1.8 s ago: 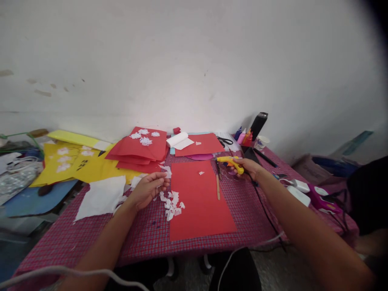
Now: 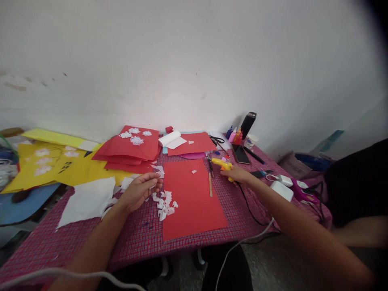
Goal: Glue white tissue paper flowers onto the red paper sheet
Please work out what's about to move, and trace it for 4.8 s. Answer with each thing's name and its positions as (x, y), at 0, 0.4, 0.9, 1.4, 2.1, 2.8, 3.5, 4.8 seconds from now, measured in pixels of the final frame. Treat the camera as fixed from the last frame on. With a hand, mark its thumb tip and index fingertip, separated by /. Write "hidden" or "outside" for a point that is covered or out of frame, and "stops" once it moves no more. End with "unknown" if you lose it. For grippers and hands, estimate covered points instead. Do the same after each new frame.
small white tissue petal: hidden hidden (175, 183) (180, 177) (183, 179) (183, 177) (182, 177) (198, 170)
left hand: (159, 181)/(160, 177) (159, 181)/(160, 177) (173, 168)/(181, 172) (176, 167)/(183, 168) (184, 179)/(183, 179) (184, 177)/(182, 179) (184, 181)/(183, 177) (184, 192)/(187, 194)
right hand: (221, 172)/(224, 173) (221, 176)/(230, 178) (189, 182)/(187, 179) (184, 180)/(182, 180) (184, 179)/(186, 180) (184, 181)/(182, 177) (185, 178)/(185, 179) (202, 170)/(199, 172)

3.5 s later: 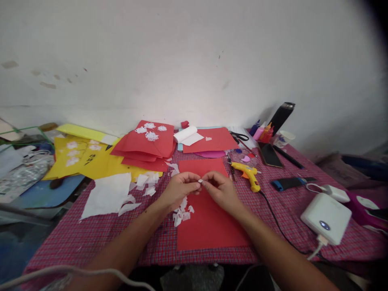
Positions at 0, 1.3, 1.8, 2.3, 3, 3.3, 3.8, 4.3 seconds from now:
small white tissue petal: (200, 181) (217, 172) (213, 175) stops
small white tissue petal: hidden hidden hidden hidden hidden hidden (183, 196) (186, 188)
left hand: (202, 185)/(200, 180) (201, 197)/(204, 199) unknown
right hand: (203, 181)/(203, 182) (221, 172)/(218, 174) (218, 174)/(216, 177) (217, 174)/(215, 177) (225, 172)/(219, 168) (221, 171)/(217, 171) (215, 177)/(210, 175) (207, 183)/(203, 182)

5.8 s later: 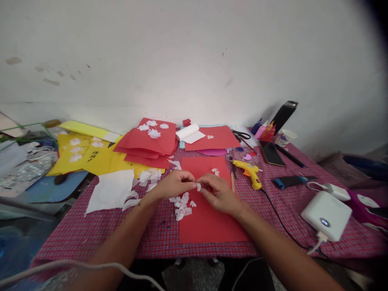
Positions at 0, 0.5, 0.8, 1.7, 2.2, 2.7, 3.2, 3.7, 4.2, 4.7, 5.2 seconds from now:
small white tissue petal: (198, 187) (198, 185) (198, 184) (201, 182) (200, 179) (213, 175) stops
left hand: (197, 185)/(194, 188) (197, 183)/(194, 186) (197, 183)/(195, 187) (201, 182)/(201, 183) (199, 179)/(198, 182) (210, 176)/(209, 178) (212, 173)/(209, 174) (216, 173)/(210, 175) (216, 175)/(211, 176) (208, 180)/(212, 178) (204, 183)/(203, 179)
right hand: (202, 189)/(197, 186) (201, 189)/(197, 184) (201, 187)/(198, 185) (203, 181)/(201, 184) (210, 178)/(208, 174) (233, 164)/(232, 163) (232, 164)/(230, 163) (231, 165)/(229, 164) (231, 165)/(228, 164) (230, 165)/(227, 164) (223, 169)/(221, 168)

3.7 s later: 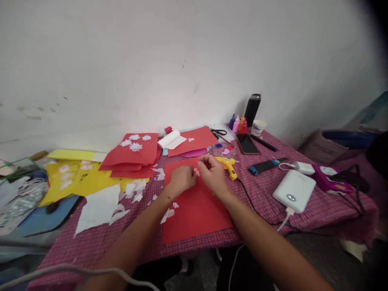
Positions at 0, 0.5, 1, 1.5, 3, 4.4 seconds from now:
small white tissue petal: hidden hidden hidden hidden (175, 205) (182, 177)
left hand: (195, 173)/(191, 175) (196, 175)/(193, 176) (187, 180)/(191, 178) (179, 184)/(179, 181) (173, 204)/(174, 204) (181, 177)/(178, 175)
right hand: (201, 163)/(199, 162) (200, 163)/(198, 162) (200, 163)/(198, 163) (195, 168)/(194, 167) (186, 187)/(183, 189) (199, 164)/(199, 162)

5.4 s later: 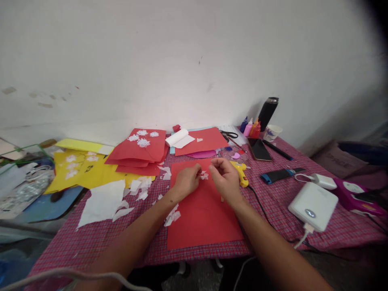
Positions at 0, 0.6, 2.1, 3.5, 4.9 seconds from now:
small white tissue petal: hidden hidden hidden (160, 180) (191, 175)
left hand: (198, 175)/(199, 173) (198, 176)/(201, 174) (193, 176)/(198, 173) (159, 180)/(157, 190) (192, 175)/(191, 178)
right hand: (211, 167)/(211, 164) (211, 167)/(211, 164) (213, 165)/(212, 162) (202, 175)/(201, 172) (199, 180)/(197, 176)

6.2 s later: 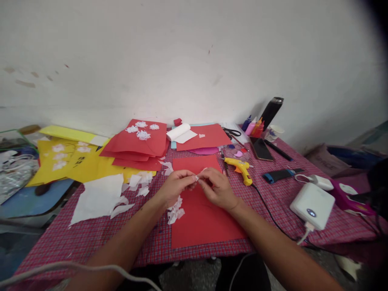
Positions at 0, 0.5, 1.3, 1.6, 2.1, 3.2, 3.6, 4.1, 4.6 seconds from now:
small white tissue petal: (197, 178) (198, 178) (198, 177) (196, 175) (196, 177) (196, 169) stops
left hand: (197, 178)/(196, 184) (197, 181)/(198, 176) (195, 178)/(197, 178) (194, 176)/(195, 177) (194, 177)/(195, 179) (195, 169)/(196, 172) stops
right hand: (201, 181)/(197, 180) (203, 179)/(200, 181) (201, 179)/(199, 181) (204, 178)/(199, 177) (230, 158)/(228, 157) (212, 173)/(210, 175) (214, 172)/(210, 173) (214, 171)/(209, 169) (204, 174)/(201, 166)

